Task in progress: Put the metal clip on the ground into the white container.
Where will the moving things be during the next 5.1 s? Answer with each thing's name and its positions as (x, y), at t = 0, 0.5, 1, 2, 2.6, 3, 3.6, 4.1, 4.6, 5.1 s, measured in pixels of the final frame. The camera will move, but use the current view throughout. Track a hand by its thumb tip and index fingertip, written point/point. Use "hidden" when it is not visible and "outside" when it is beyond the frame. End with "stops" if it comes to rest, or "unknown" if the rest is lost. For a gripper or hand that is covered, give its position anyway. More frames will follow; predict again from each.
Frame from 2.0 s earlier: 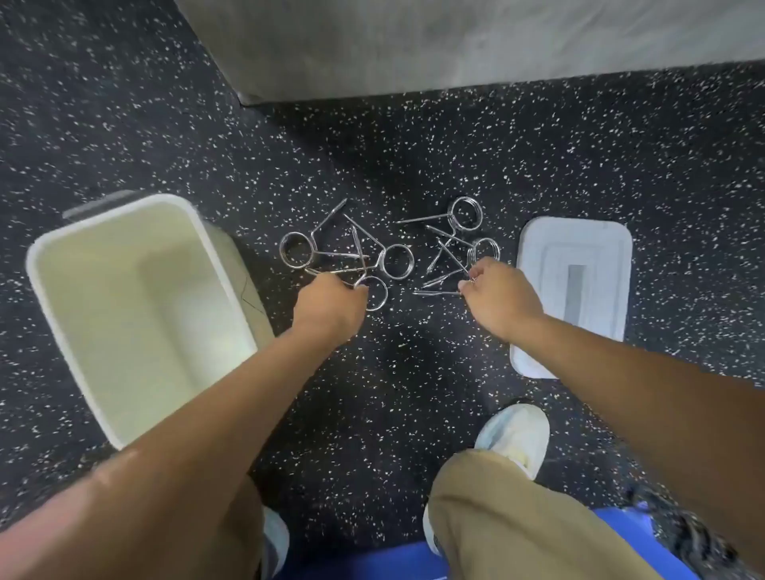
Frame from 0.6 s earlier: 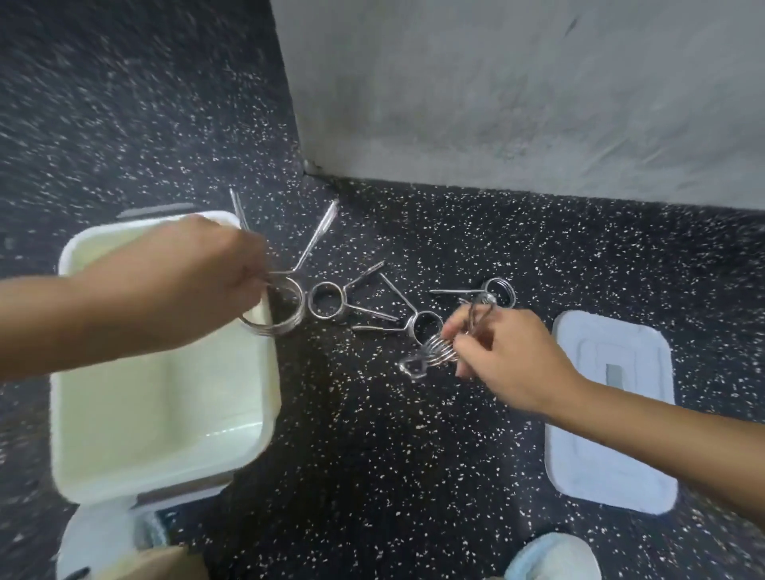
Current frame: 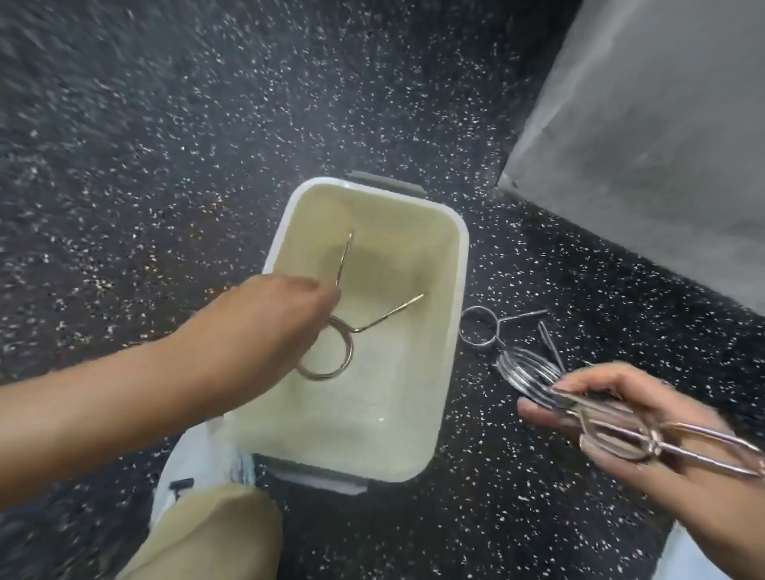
metal spring clip: (347, 325) (354, 349) (350, 377) (326, 380) stops
metal spring clip: (584, 416) (515, 375) (447, 342) (338, 358) (352, 353) stops
metal spring clip: (494, 326) (494, 326) (494, 326) (494, 326) (494, 326) (494, 326) (508, 331) (502, 325) (555, 312) (358, 261)
metal spring clip: (551, 349) (551, 349) (551, 349) (551, 349) (551, 349) (551, 349) (551, 349) (559, 380) (647, 405) (653, 411)
left hand: (320, 321)/(311, 322) (310, 327)/(331, 334) (317, 340)/(324, 352) (269, 291)/(264, 300) (334, 278)/(318, 285) (447, 269)/(415, 281) (504, 335)/(489, 331) (482, 324)/(486, 332) (553, 302)/(543, 299) (333, 223)/(346, 243)

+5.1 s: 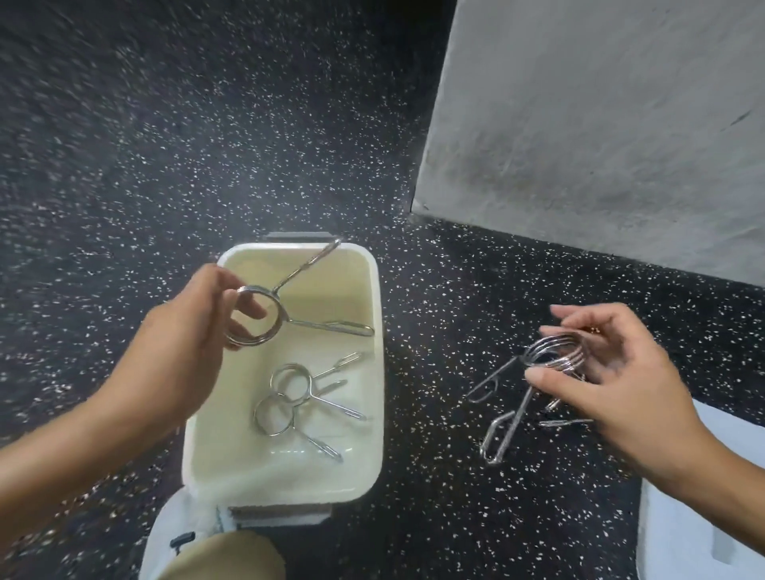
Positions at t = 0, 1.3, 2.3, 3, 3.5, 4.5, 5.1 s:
metal spring clip: (282, 309) (289, 326) (306, 350) stops
metal spring clip: (533, 373) (324, 293) (295, 326) hidden hidden hidden (303, 330)
metal spring clip: (582, 366) (582, 366) (582, 366) (582, 366) (582, 366) (583, 370) (561, 339)
metal spring clip: (564, 419) (564, 419) (564, 419) (564, 419) (564, 419) (621, 436) (640, 449)
left hand: (234, 285)/(252, 298) (251, 299)/(256, 300) (210, 303)/(211, 324) (352, 283)/(339, 302) (552, 360)/(515, 362) (595, 387)/(567, 366) (591, 344)/(580, 290)
right hand: (535, 382)/(558, 334) (302, 311)/(299, 230) (301, 349)/(267, 306) (519, 371)/(491, 342) (668, 422)/(656, 394) (623, 450)/(618, 408) (591, 474)/(616, 451)

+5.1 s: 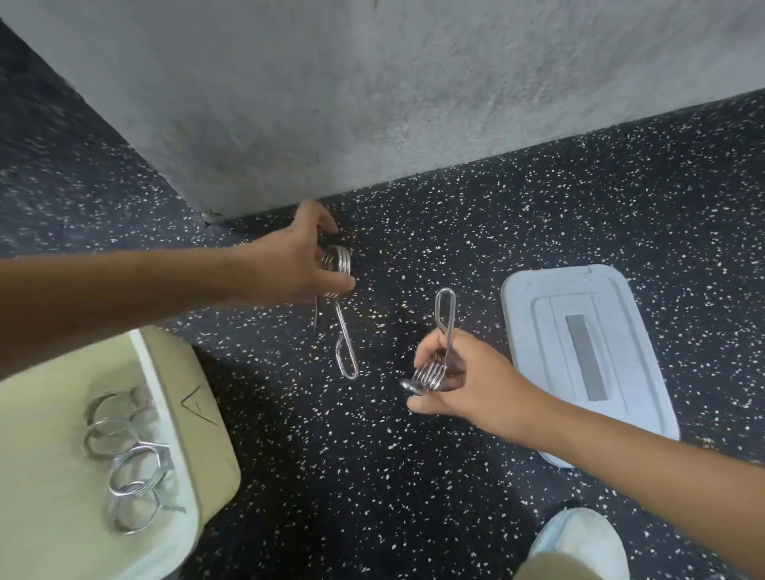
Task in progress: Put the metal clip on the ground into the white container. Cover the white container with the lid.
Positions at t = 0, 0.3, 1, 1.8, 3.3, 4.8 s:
metal spring clip: (337, 291) (183, 340) outside (135, 461) (63, 484) (63, 484)
metal spring clip: (435, 359) (356, 373) (244, 439) (40, 412) (63, 436) (63, 436)
white lid with gray handle: (587, 359) (587, 359) (587, 359) (587, 359) (587, 359) (441, 335)
left hand: (361, 282)/(341, 234) (191, 352)/(216, 288) outside (82, 475)/(107, 468) outside (32, 557)/(67, 541)
right hand: (407, 405)/(420, 371) (333, 393)/(339, 395) (224, 472)/(240, 476) (70, 485)/(49, 411) (170, 356)/(141, 355) (353, 362)/(375, 379)

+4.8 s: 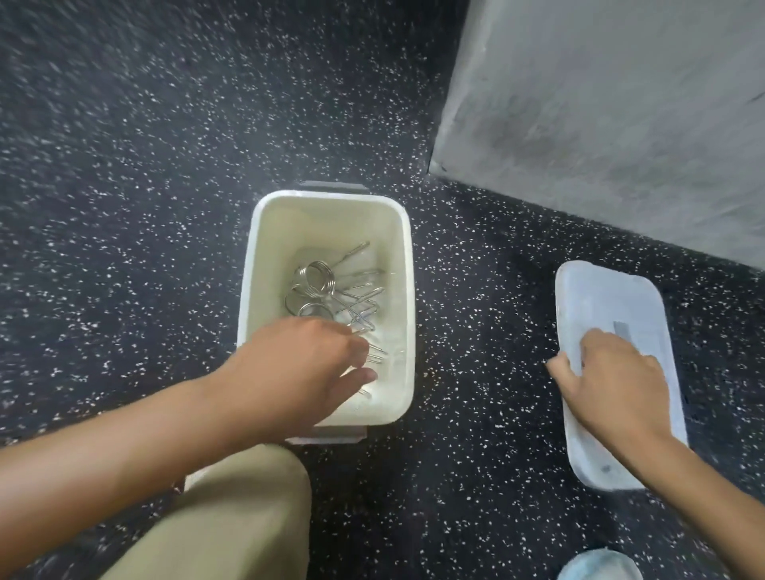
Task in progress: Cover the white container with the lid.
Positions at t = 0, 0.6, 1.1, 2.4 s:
white lid with gray handle: (622, 371) (359, 320) (304, 304) (318, 303)
left hand: (382, 367)/(358, 366) (254, 301)/(244, 321) (192, 267)/(185, 286) (318, 426)/(346, 358)
right hand: (566, 354)/(591, 378) (283, 320)/(305, 319) (221, 270)/(254, 278) (315, 198)/(342, 198)

